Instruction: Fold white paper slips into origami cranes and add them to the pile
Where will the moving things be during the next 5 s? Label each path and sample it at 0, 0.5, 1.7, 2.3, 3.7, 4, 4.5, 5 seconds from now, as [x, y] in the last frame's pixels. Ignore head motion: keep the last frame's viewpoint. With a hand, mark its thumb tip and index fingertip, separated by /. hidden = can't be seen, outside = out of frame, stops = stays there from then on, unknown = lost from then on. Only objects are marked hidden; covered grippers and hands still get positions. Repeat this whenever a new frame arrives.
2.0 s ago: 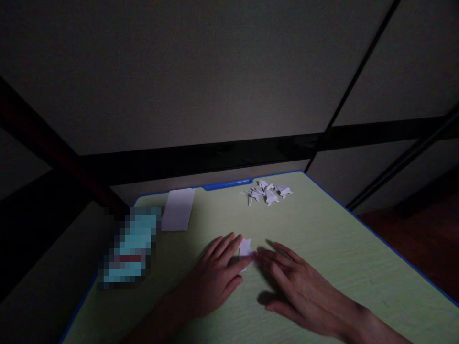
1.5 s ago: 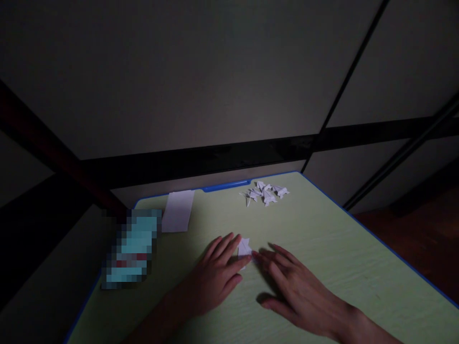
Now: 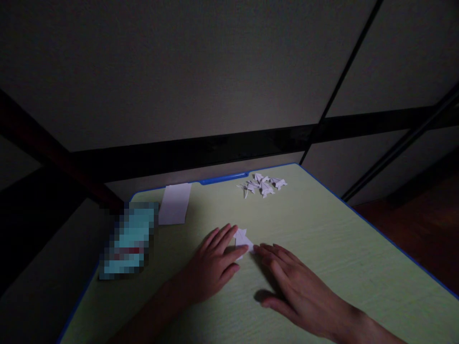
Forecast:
folded white paper origami: [242, 241] [243, 242] [237, 241] [237, 243] [238, 242] [238, 245] stops
left hand: [235, 264]/[250, 248] [235, 265]/[250, 248] [229, 248]/[232, 223] [225, 249]/[233, 231] [241, 248]/[241, 258] [241, 250]/[238, 261] [234, 241]/[232, 246] [231, 238]/[230, 246]
right hand: [262, 306]/[255, 258] [263, 291]/[254, 256] [247, 246]/[247, 252] [248, 248]/[246, 253] [243, 245]/[249, 254] [243, 245]/[252, 257] [240, 250]/[252, 259] [237, 258]/[245, 254]

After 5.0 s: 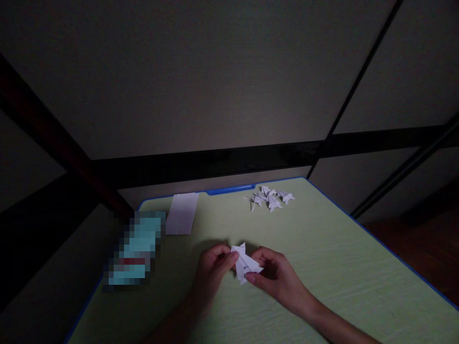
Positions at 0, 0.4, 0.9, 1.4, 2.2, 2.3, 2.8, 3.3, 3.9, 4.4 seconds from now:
left hand: [238, 252]/[237, 261] [235, 247]/[239, 261] [246, 262]/[244, 270] [248, 264]/[250, 263] [244, 257]/[240, 267] [246, 259]/[243, 268] [249, 262]/[243, 271] [249, 263]/[243, 270] [239, 252]/[241, 251] [236, 248]/[236, 254]
right hand: [245, 275]/[253, 270] [250, 259]/[255, 270] [253, 254]/[254, 265] [250, 263]/[255, 263] [248, 270]/[251, 262] [246, 268]/[253, 268] [248, 269]/[261, 272] [247, 269]/[258, 279] [252, 257]/[262, 269] [248, 274]/[250, 255]

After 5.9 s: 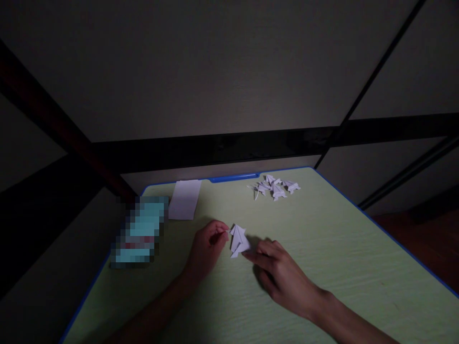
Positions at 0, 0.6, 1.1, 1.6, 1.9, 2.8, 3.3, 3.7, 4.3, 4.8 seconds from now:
folded white paper origami: [239, 242] [238, 239] [240, 239] [246, 249] stops
left hand: [227, 235]/[228, 234] [229, 236]/[231, 239] [235, 246]/[246, 246] [240, 261]/[249, 257] [236, 262]/[242, 265] [237, 264]/[240, 261] [236, 260]/[241, 261] [240, 257]/[242, 263] [241, 263]/[245, 265] [242, 260]/[246, 263]
right hand: [258, 267]/[241, 264] [255, 269]/[241, 265] [257, 266]/[246, 268] [259, 261]/[246, 256] [252, 265]/[245, 263] [251, 267]/[244, 265] [252, 266]/[243, 264] [254, 265]/[244, 267] [256, 259]/[247, 264] [251, 259]/[247, 257]

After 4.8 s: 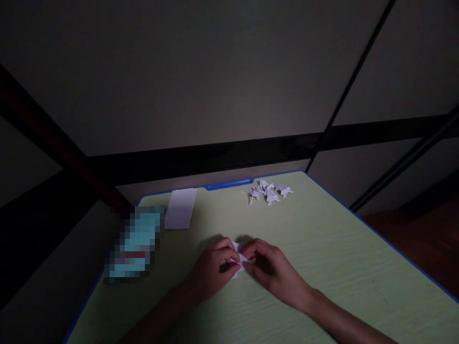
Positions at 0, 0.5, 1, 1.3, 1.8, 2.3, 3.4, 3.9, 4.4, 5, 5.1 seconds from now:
folded white paper origami: [240, 257] [239, 244] [248, 243] [248, 249] stops
left hand: [238, 265]/[242, 269] [237, 245]/[233, 243] [237, 249]/[232, 238] [247, 257]/[244, 254] [247, 258]/[246, 259] [237, 258]/[242, 238] [244, 261]/[245, 272] [244, 259]/[248, 271] [246, 254]/[250, 268] [247, 250]/[248, 264] [246, 250]/[248, 262]
right hand: [246, 264]/[242, 262] [252, 269]/[241, 250] [258, 244]/[256, 241] [254, 249]/[257, 249] [250, 256]/[254, 257] [259, 267]/[252, 270] [249, 264]/[251, 267] [249, 262]/[252, 269] [251, 256]/[249, 260] [254, 252]/[250, 257] [254, 252]/[250, 257]

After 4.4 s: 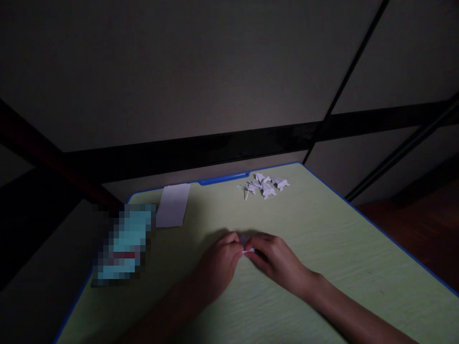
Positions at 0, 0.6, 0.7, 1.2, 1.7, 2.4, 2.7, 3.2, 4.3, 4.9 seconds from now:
folded white paper origami: [246, 247] [243, 249] [244, 248] [243, 248] [242, 248] [244, 248] [249, 244] [248, 241] [242, 235] [237, 234]
left hand: [241, 252]/[246, 265] [243, 248]/[244, 261] [242, 247]/[244, 259] [242, 248]/[243, 253] [241, 246]/[242, 250] [241, 247]/[243, 250] [245, 247]/[245, 244] [245, 241]/[240, 250] [227, 223]/[226, 221] [217, 223]/[216, 221]
right hand: [247, 254]/[245, 257] [250, 249]/[246, 255] [250, 249]/[246, 255] [252, 248]/[246, 254] [251, 246]/[245, 253] [248, 251]/[242, 250] [248, 250]/[246, 255] [249, 243]/[262, 248] [249, 240]/[247, 234] [256, 255]/[251, 256]

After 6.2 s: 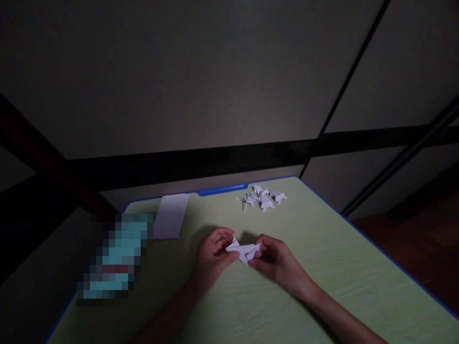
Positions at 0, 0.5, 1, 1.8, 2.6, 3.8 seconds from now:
left hand: [239, 254]/[232, 237] [249, 266]/[241, 240] [222, 236]/[222, 229] [247, 259]/[253, 263] [246, 256]/[251, 261] [245, 266]/[244, 274]
right hand: [248, 263]/[256, 257] [251, 252]/[258, 260] [258, 264]/[258, 271] [253, 260]/[247, 265] [254, 256]/[248, 259] [254, 267]/[254, 272]

